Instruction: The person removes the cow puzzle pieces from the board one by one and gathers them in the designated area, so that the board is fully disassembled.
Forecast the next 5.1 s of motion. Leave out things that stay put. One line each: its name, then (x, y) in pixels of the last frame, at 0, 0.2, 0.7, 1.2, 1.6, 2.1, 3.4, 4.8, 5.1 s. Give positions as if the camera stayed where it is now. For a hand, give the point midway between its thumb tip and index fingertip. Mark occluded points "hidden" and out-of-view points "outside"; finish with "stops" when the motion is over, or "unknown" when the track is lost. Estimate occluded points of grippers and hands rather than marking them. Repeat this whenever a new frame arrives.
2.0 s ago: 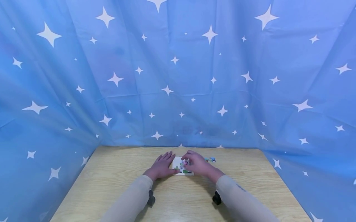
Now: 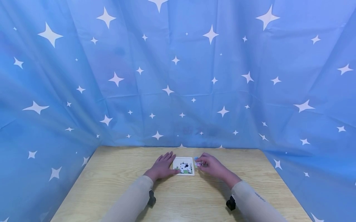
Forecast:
right hand: (201, 165) (201, 167) (201, 166) (200, 166) (200, 166) (200, 166) (186, 166) stops

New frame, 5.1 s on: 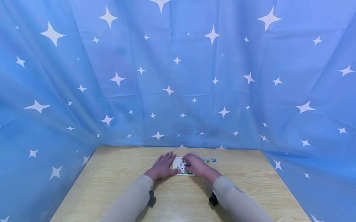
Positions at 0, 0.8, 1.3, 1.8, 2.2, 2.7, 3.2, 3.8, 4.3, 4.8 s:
white cow body puzzle piece: (184, 164) (186, 163) (191, 163) (196, 163) (200, 164) (205, 165) (206, 167) stops
right hand: (187, 165) (190, 162) (196, 162) (202, 163) (206, 163) (210, 164) (211, 166) stops

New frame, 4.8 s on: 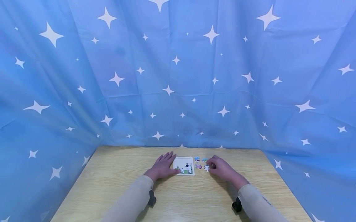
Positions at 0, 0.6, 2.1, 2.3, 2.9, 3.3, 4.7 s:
black-spotted puzzle piece: (189, 166) (189, 166) (189, 166) (189, 166) (189, 165) (188, 164) (198, 162)
right hand: (212, 168) (210, 167) (191, 168) (191, 168) (193, 167) (191, 166) (202, 162)

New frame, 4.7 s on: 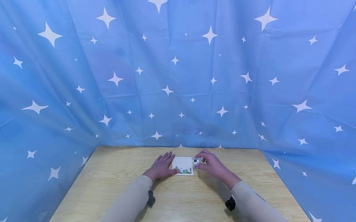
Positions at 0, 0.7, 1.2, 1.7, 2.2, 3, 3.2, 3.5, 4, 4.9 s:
black-spotted puzzle piece: (197, 162) (202, 162) (207, 163) (210, 163) (212, 165) (214, 167) (214, 167) (214, 168) (214, 168) hidden
right hand: (201, 162) (207, 162) (211, 162) (214, 163) (216, 165) (218, 166) (218, 167) (218, 168) (218, 168) (202, 164)

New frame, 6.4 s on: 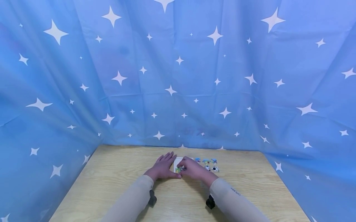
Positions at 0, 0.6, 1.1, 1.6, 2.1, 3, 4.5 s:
yellow-green corner puzzle piece: (178, 170) (179, 170) (179, 170) (179, 170) (179, 169) (191, 170) (200, 174)
right hand: (182, 171) (182, 171) (182, 171) (182, 171) (181, 170) (196, 170) (204, 176)

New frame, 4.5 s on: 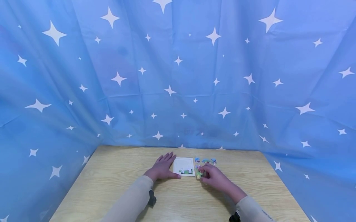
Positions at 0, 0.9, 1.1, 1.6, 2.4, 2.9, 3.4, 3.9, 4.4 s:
right hand: (204, 175) (204, 177) (204, 177) (203, 176) (191, 171) (187, 172) stops

